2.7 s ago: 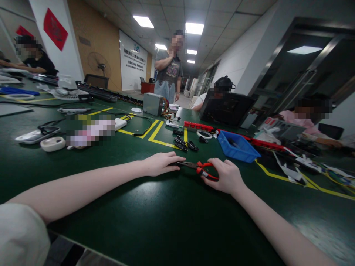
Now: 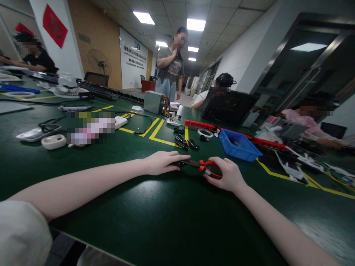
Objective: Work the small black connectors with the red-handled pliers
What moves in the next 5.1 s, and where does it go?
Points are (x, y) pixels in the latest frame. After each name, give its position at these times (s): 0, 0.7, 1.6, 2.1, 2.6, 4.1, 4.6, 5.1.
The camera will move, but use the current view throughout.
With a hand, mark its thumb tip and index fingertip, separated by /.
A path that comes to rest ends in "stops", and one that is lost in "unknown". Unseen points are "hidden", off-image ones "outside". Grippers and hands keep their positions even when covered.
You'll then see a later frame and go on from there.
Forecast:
red-handled pliers: (202, 166) (202, 166) (201, 167) (200, 167) (203, 166) (206, 166) (207, 165) (210, 158)
small black connector cable bundle: (176, 163) (176, 162) (177, 164) (176, 164) (176, 162) (175, 163) (186, 166) (175, 161)
left hand: (179, 168)/(190, 156) (178, 168)/(190, 152) (180, 168)/(190, 159) (180, 168)/(188, 161) (181, 168)/(184, 162) unknown
right hand: (205, 173)/(207, 162) (205, 174)/(207, 162) (204, 174)/(205, 161) (203, 174)/(203, 160) (207, 174)/(205, 163) (207, 173)/(204, 159) (207, 170)/(208, 162) (209, 159)/(207, 158)

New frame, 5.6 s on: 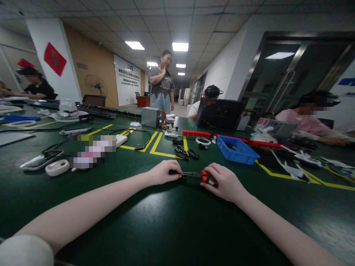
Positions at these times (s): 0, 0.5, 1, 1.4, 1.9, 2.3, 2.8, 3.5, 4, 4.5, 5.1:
left hand: (181, 177)/(183, 177) (181, 176)/(182, 177) (182, 183)/(183, 176) (182, 183)/(183, 177) (182, 182)/(182, 176) (183, 182)/(182, 176) (183, 181)/(183, 176) (183, 183)/(184, 180) (183, 188)/(181, 180) stops

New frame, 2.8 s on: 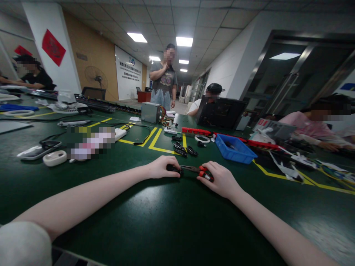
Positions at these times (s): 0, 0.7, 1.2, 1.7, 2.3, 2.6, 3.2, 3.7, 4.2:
left hand: (180, 176)/(181, 171) (180, 178)/(182, 175) (180, 183)/(179, 175) (180, 183)/(178, 175) (179, 184)/(178, 175) (179, 186)/(177, 177) (179, 186)/(178, 178) (179, 185)/(180, 177) (180, 182)/(181, 175)

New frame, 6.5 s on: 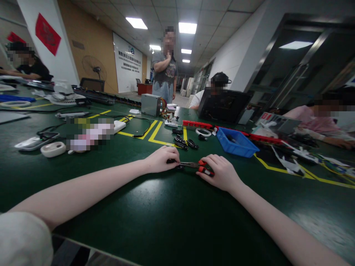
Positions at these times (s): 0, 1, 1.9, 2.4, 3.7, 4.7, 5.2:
left hand: (178, 164)/(178, 165) (179, 172)/(180, 168) (180, 174)/(180, 166) (179, 174)/(181, 165) (180, 171)/(181, 166) (180, 171)/(186, 163) (180, 171)/(186, 163)

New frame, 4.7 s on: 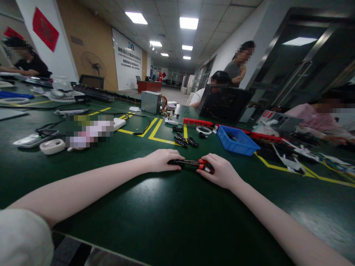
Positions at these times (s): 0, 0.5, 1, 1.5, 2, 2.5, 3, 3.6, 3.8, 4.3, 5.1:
left hand: (180, 169)/(186, 160) (180, 168)/(186, 160) (180, 169)/(181, 163) (180, 168)/(181, 163) (180, 168)/(183, 161) (177, 164)/(181, 162) (179, 171)/(179, 166) stops

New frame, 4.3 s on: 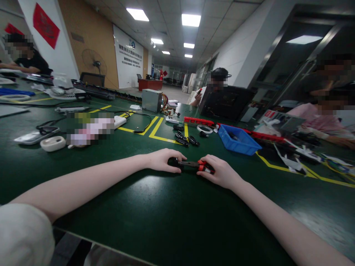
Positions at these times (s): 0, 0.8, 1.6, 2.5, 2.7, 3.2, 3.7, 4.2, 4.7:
left hand: (180, 173)/(180, 166) (180, 172)/(179, 165) (179, 167)/(183, 165) stops

